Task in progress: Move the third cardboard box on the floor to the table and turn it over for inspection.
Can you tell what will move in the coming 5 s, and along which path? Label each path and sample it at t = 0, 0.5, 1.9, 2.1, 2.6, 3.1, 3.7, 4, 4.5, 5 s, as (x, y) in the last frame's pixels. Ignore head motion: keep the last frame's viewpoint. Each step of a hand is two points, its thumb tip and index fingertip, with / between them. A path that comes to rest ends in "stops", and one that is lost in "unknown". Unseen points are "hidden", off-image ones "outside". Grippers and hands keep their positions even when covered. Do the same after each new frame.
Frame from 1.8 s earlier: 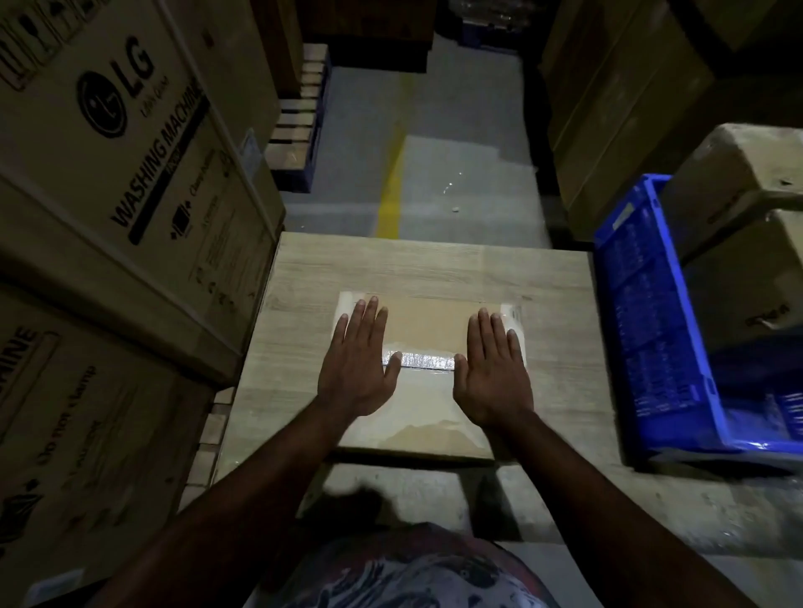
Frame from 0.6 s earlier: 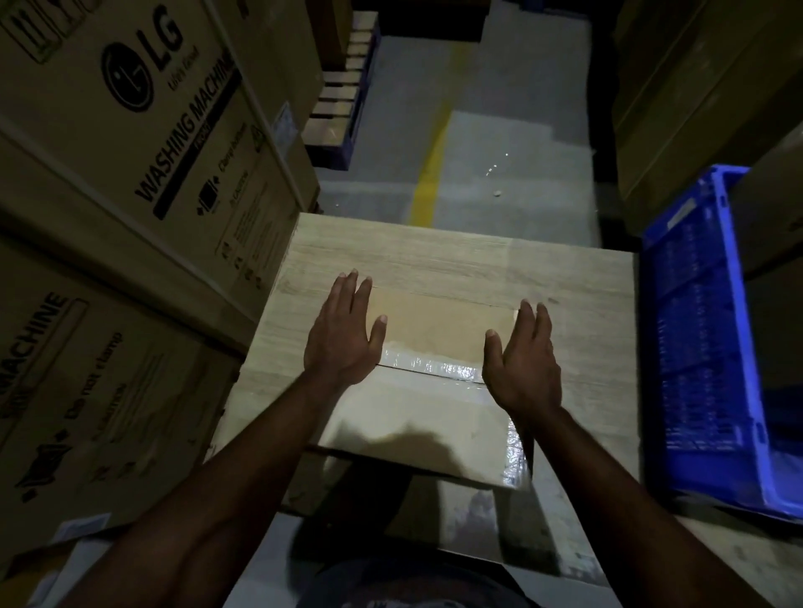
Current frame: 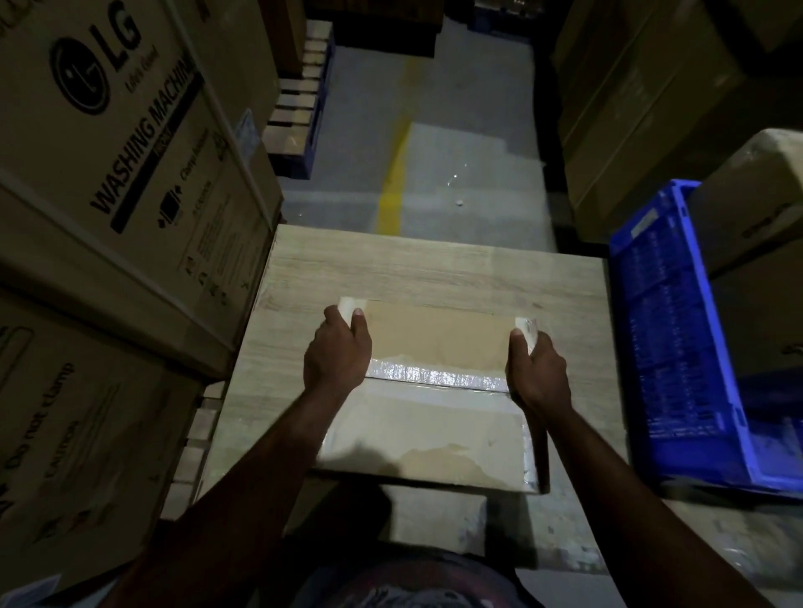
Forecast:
taped brown PICO cardboard box: (434, 391) (445, 371) (450, 378) (450, 378) (450, 378) (450, 378) (455, 390) (469, 393) (450, 408) (431, 398)
left hand: (356, 310)/(337, 317) (320, 284)/(328, 297) (421, 367)/(413, 319) (457, 361)/(444, 315) (458, 363)/(456, 323) (468, 345)/(469, 305) (346, 311)/(328, 324) (331, 328)/(337, 344) (356, 423)/(339, 397) (345, 433)/(319, 395)
right hand: (521, 331)/(522, 342) (573, 310)/(562, 328) (434, 366)/(435, 323) (477, 362)/(473, 325) (494, 361)/(494, 318) (525, 343)/(539, 304) (571, 337)/(553, 349) (593, 335)/(580, 338) (574, 445)/(560, 396) (508, 453)/(531, 415)

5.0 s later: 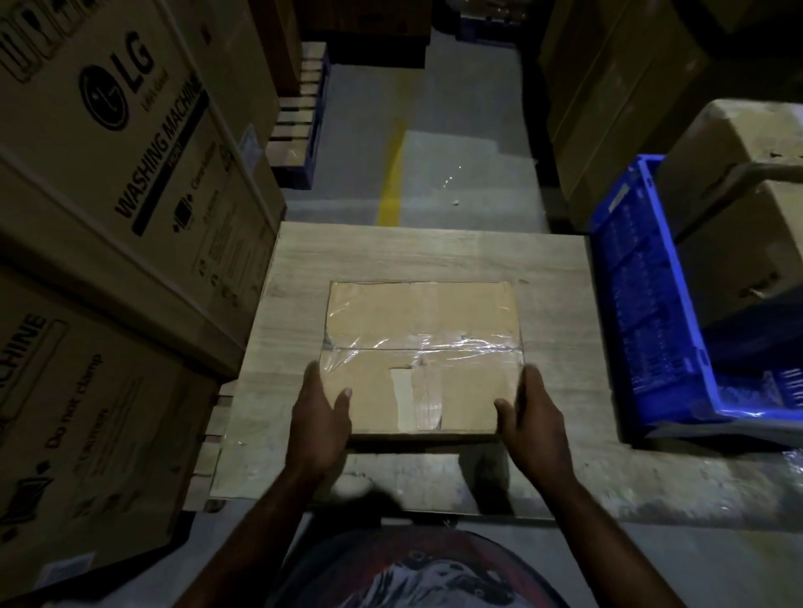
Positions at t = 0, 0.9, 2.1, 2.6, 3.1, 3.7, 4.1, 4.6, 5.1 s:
taped brown PICO cardboard box: (423, 360) (427, 356) (427, 356) (427, 356) (425, 363) (452, 313) (453, 321) stops
left hand: (346, 390)/(322, 359) (385, 394)/(380, 345) (403, 336)/(385, 294) (387, 297)/(369, 274) (338, 296)/(325, 310) (347, 292)/(334, 302) (360, 320)/(340, 312) (406, 317)/(392, 280) (411, 320)/(398, 279)
right hand: (493, 401)/(514, 368) (414, 390)/(425, 351) (465, 320)/(477, 291) (448, 296)/(470, 265) (511, 296)/(501, 320) (563, 288)/(567, 283) (541, 316)/(554, 299) (444, 318)/(438, 278) (437, 321)/(435, 286)

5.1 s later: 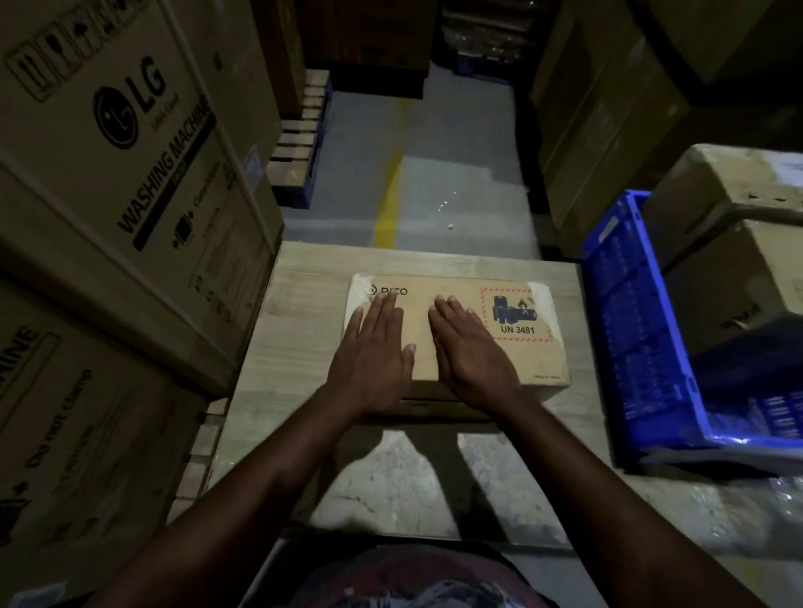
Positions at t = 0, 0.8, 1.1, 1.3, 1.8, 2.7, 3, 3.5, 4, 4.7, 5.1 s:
taped brown PICO cardboard box: (452, 343) (452, 343) (452, 343) (454, 342) (482, 335) (474, 333) (475, 341) (487, 340) stops
left hand: (411, 341)/(398, 301) (475, 325)/(462, 282) (486, 333)/(475, 289) (435, 325)/(421, 294) (378, 329)/(361, 326) (426, 313)/(413, 263) (433, 338)/(424, 292) (442, 317)/(443, 268) (452, 326)/(451, 267) (520, 319)/(508, 271) (506, 324)/(486, 275)
right hand: (437, 343)/(434, 308) (507, 314)/(504, 295) (510, 315)/(512, 285) (536, 317)/(541, 296) (586, 321)/(588, 272) (545, 313)/(563, 281) (542, 320)/(571, 285) (478, 312)/(478, 279) (483, 306)/(474, 276) (544, 292)/(540, 264) (552, 306)/(567, 264)

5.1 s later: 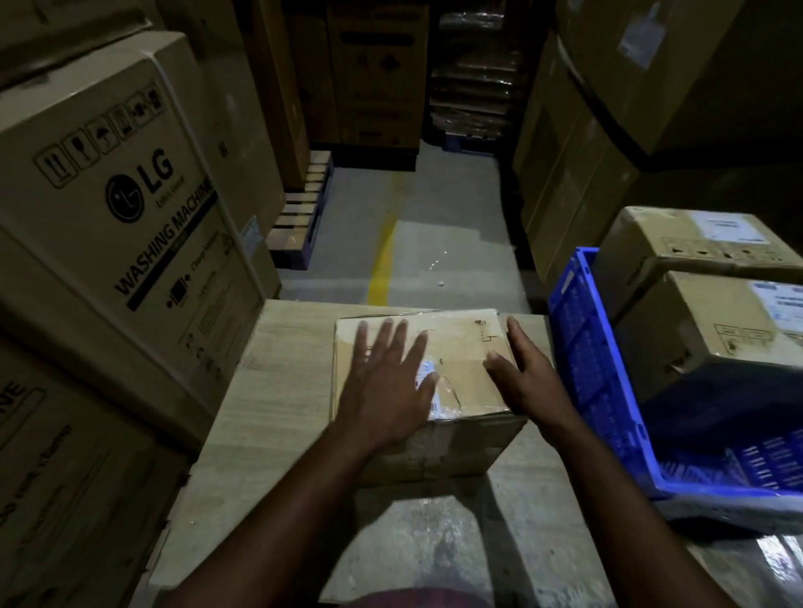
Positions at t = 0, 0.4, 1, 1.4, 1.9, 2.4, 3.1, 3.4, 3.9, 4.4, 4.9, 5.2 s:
taped brown PICO cardboard box: (429, 389) (407, 386) (389, 392) (381, 399) (402, 418) (407, 419) (407, 419) (407, 419) (407, 419) (407, 419) (407, 419) (430, 400)
left hand: (436, 371)/(423, 326) (374, 373)/(340, 326) (352, 367)/(333, 337) (302, 379)/(281, 328) (329, 415)/(307, 373) (338, 410)/(334, 366) (367, 408)/(361, 365) (385, 410)/(383, 369) (432, 410)/(435, 367) (430, 410)/(426, 372) (353, 393)/(327, 361) (362, 388)/(342, 364)
right hand: (482, 354)/(501, 315) (466, 355)/(466, 329) (383, 352)/(390, 317) (450, 368)/(474, 350) (471, 381)/(494, 358) (385, 407)/(394, 370) (386, 408)/(388, 375) (408, 407)/(412, 373) (463, 401)/(466, 369) (467, 400)/(478, 361) (499, 399)/(489, 392) (503, 367)/(504, 345)

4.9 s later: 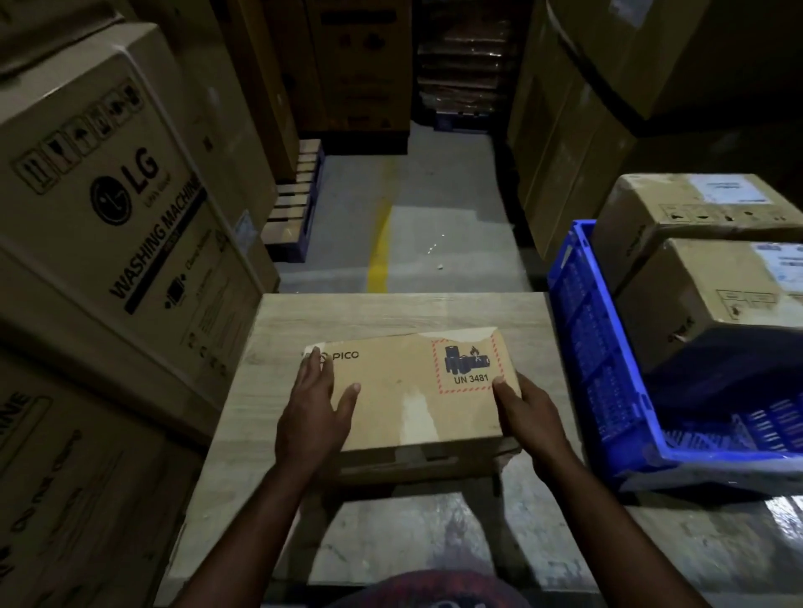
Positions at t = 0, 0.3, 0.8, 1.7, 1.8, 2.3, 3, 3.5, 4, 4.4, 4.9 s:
taped brown PICO cardboard box: (409, 404) (431, 383) (392, 376) (394, 386) (400, 384) (404, 384) stops
left hand: (354, 380)/(326, 351) (363, 376)/(341, 352) (362, 347)/(349, 299) (306, 387)/(290, 350) (313, 388)/(298, 348) (336, 356)/(333, 315) (399, 353)/(393, 309) (423, 347)/(406, 297) (404, 346)/(388, 297) (316, 385)/(308, 361) (332, 429)/(339, 434)
right hand: (500, 378)/(490, 372) (502, 345)/(502, 323) (444, 357)/(464, 330) (445, 362)/(459, 342) (454, 360)/(469, 343) (366, 354)/(367, 323) (425, 351)/(417, 322) (432, 334)/(443, 294) (446, 340)/(464, 291) (510, 390)/(484, 390) (489, 410)/(471, 409)

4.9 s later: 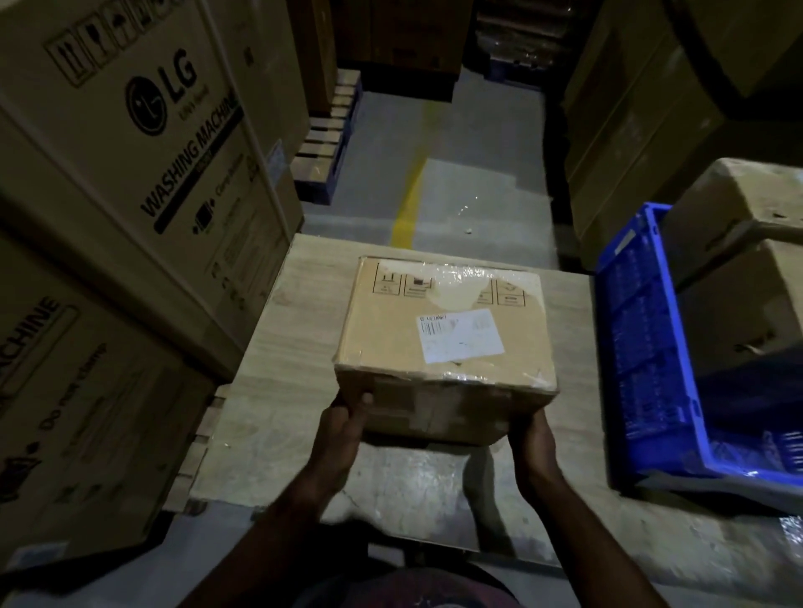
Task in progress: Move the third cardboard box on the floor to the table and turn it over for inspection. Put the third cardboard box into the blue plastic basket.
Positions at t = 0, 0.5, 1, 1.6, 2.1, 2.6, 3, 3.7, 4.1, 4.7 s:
taped brown PICO cardboard box: (445, 349) (445, 377) (430, 401) (435, 400) (428, 399) (413, 378) (417, 379) (521, 300) (544, 278) (552, 279)
left hand: (373, 387)/(372, 391) (379, 354)/(363, 354) (384, 378)/(350, 363) (431, 386)/(456, 323) (422, 388)/(427, 320) (382, 389)/(343, 334) (347, 363)/(328, 342) (468, 288)/(451, 273) (496, 269)/(482, 253) (496, 270)/(475, 246)
right hand: (530, 392)/(509, 387) (503, 371)/(527, 338) (483, 382)/(502, 350) (484, 468)/(513, 444) (457, 461)/(514, 445) (475, 393)/(506, 361) (486, 402)/(505, 396) (599, 313)/(615, 289) (612, 293)/(625, 273) (587, 288)/(610, 269)

